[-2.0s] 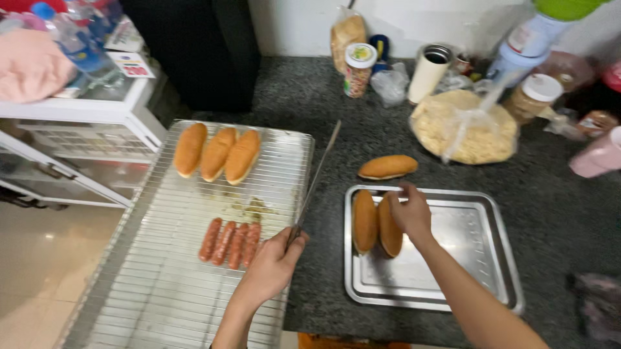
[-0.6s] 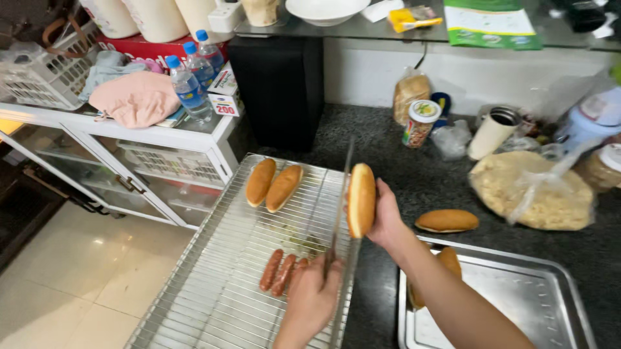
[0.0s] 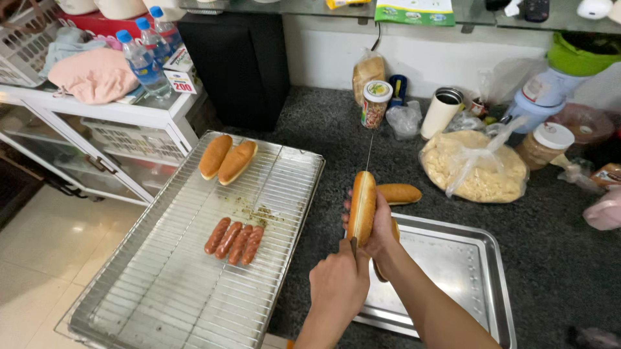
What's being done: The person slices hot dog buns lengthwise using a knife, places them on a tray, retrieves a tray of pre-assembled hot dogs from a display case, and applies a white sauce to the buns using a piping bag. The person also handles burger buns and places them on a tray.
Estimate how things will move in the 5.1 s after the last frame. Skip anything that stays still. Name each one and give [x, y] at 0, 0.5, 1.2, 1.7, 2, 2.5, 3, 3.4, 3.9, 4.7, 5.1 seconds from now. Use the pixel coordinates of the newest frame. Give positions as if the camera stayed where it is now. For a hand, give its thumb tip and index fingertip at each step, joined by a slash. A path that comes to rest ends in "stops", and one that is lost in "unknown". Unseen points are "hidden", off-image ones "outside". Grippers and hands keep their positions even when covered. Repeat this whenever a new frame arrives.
long knife: [362, 199] [375, 215] [389, 210] [404, 248] [414, 255] [439, 249] [464, 275] [474, 274] [382, 261] [332, 221] [242, 177]
hot dog bun: [362, 208] [376, 220] [387, 221] [410, 218] [422, 216] [441, 224] [474, 225] [479, 227] [441, 243] [405, 251] [411, 246]
left hand: [361, 251]/[350, 259] [378, 269]/[361, 263] [400, 272]/[380, 279] [404, 291]/[389, 290] [415, 291]/[398, 279] [439, 296]/[425, 300] [460, 313]/[444, 305] [477, 315]/[458, 308] [370, 314]/[366, 312] [323, 271]/[327, 273] [241, 218]/[247, 225]
right hand: [374, 188]/[351, 196] [386, 197]/[362, 204] [399, 200]/[377, 205] [414, 197]/[396, 201] [430, 196]/[409, 198] [447, 199]/[431, 206] [472, 206]/[459, 209] [479, 205]/[468, 209] [457, 222]/[442, 228] [408, 241]/[429, 229] [322, 175]/[323, 173]

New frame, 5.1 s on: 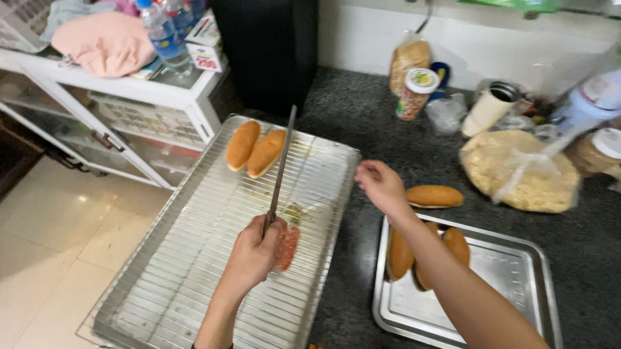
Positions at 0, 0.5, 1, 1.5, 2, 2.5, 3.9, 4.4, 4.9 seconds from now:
long knife: [279, 174] [203, 169] [214, 166] [387, 190] [594, 304] [582, 307] [573, 315] [589, 337] [592, 324]
hot dog bun: [266, 153] [261, 144] [254, 142] [417, 201] [581, 299] [585, 307] [584, 302] [607, 299] [599, 301]
left hand: [279, 222]/[284, 229] [204, 208]/[214, 213] [212, 210]/[223, 215] [374, 250]/[368, 249] outside outside outside outside outside
right hand: [361, 171]/[359, 168] [268, 132]/[284, 139] [260, 131]/[284, 128] [441, 172]/[402, 185] [585, 266]/[536, 260] [573, 261]/[533, 260] [558, 253]/[534, 256] [574, 251]/[551, 251] [571, 246]/[551, 250]

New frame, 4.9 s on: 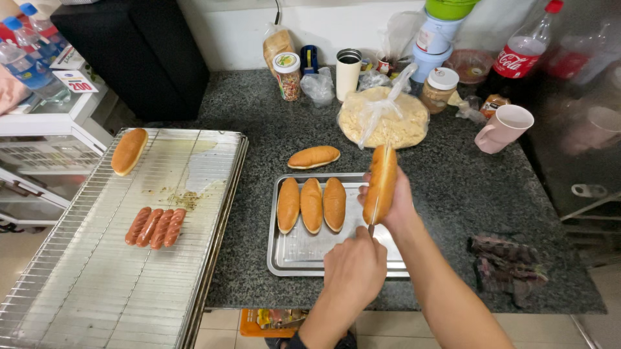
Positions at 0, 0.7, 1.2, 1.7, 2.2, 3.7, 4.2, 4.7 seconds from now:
long knife: [376, 202] [372, 232] [365, 245] [300, 211] [269, 188] [50, 172] [236, 138] [364, 186]
hot dog bun: [379, 184] [389, 183] [420, 177] [363, 209] [355, 205] stops
hot dog bun: [129, 151] [129, 151] [129, 151] [129, 151] [129, 151] [126, 139] [277, 163] [367, 193]
left hand: [376, 250]/[366, 254] [378, 261]/[365, 258] [345, 286]/[336, 283] [295, 256]/[291, 259] [260, 225]/[263, 231] [51, 212]/[63, 215] [226, 194]/[230, 199] [362, 228]/[351, 225]
right hand: [391, 159]/[377, 166] [395, 161]/[385, 169] [429, 161]/[415, 161] [370, 182]/[372, 190] [344, 204]/[373, 185] [113, 136]/[140, 126] [300, 135]/[267, 148] [387, 171]/[359, 176]

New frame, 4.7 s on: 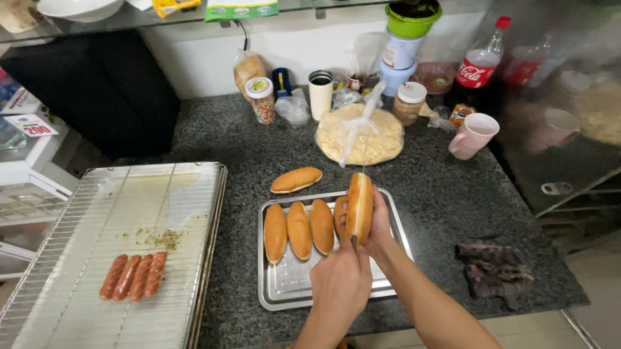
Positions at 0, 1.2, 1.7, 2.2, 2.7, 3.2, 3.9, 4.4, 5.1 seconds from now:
long knife: [358, 206] [364, 209] [373, 228] [378, 221] [378, 225] [382, 246] [383, 250] [383, 254] [316, 240]
hot dog bun: [359, 208] [366, 211] [376, 211] [379, 212] [381, 208] [389, 201] [396, 195] [398, 193] [375, 218]
left hand: [361, 248]/[348, 245] [374, 259]/[359, 261] [381, 265]/[365, 265] [384, 263]/[371, 264] [386, 266]/[373, 267] [391, 271]/[377, 272] [394, 276]/[380, 277] [389, 285]/[375, 284] [309, 287]/[306, 287]
right hand: [376, 185]/[349, 193] [377, 184]/[356, 195] [386, 184]/[366, 191] [389, 184]/[369, 191] [391, 183]/[373, 190] [397, 178]/[382, 185] [395, 179]/[389, 182] [404, 178]/[395, 180] [382, 192]/[383, 197]

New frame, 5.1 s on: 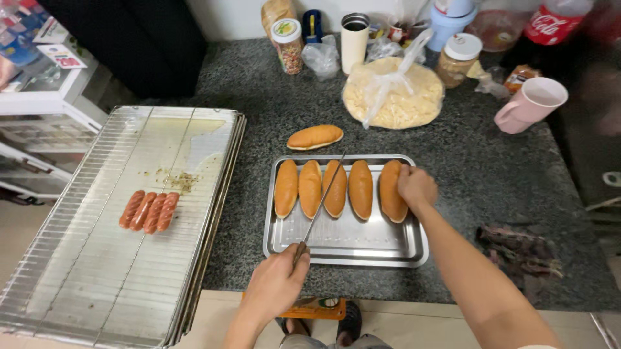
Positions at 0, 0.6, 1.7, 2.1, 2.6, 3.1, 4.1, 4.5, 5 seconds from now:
long knife: [319, 208] [282, 181] [251, 167] [272, 197] [260, 215] [250, 207] [250, 219] stops
hot dog bun: [314, 137] [314, 137] [320, 142] [333, 237] [340, 241] stops
dark cleaning rag: [518, 256] [518, 256] [518, 256] [518, 256] [518, 256] [518, 256] [524, 249] outside [557, 166]
left hand: [305, 255]/[303, 254] [271, 220]/[272, 219] [241, 199]/[244, 200] [268, 236]/[270, 234] [260, 249]/[254, 236] [253, 244]/[240, 246] [539, 254]/[539, 232] outside [568, 144]/[550, 139]
right hand: [404, 164]/[406, 169] [374, 179]/[393, 160] [327, 158]/[319, 127] [342, 247]/[332, 219] [378, 227]/[385, 204] [392, 179]/[386, 177] outside [610, 197]/[556, 169] [612, 180]/[557, 165]

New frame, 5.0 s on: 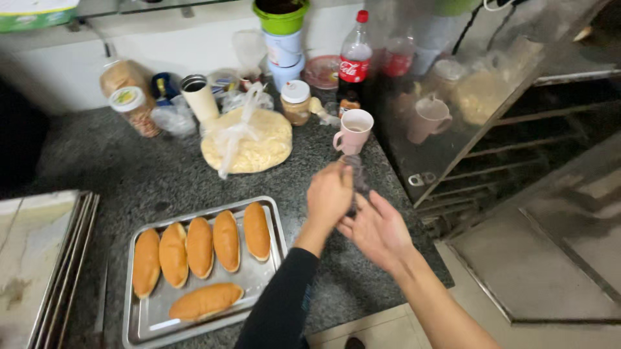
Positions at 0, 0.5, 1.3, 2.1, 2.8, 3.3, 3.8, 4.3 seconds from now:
small steel tray: [206, 274] [206, 274] [206, 274] [226, 280] outside hidden hidden hidden
hot dog bun: [146, 262] [146, 262] [146, 262] [144, 304] hidden hidden hidden hidden
hot dog bun: [174, 255] [174, 255] [174, 255] [175, 282] outside hidden hidden hidden
hot dog bun: [200, 247] [200, 247] [200, 247] [203, 259] outside hidden hidden hidden
hot dog bun: [226, 240] [226, 240] [226, 240] [230, 240] outside hidden hidden hidden
hot dog bun: [256, 231] [256, 231] [256, 231] [257, 223] outside hidden hidden hidden
hot dog bun: [206, 302] [206, 302] [206, 302] [235, 312] outside hidden hidden hidden
dark cleaning rag: [355, 184] [373, 204] [328, 214] [328, 214] hidden hidden hidden hidden
left hand: [349, 168]/[344, 164] [367, 207]/[364, 190] [155, 333]/[147, 332] outside unknown
right hand: [375, 190]/[343, 186] [377, 201]/[351, 201] [296, 221]/[298, 224] [303, 204]/[287, 220] outside unknown

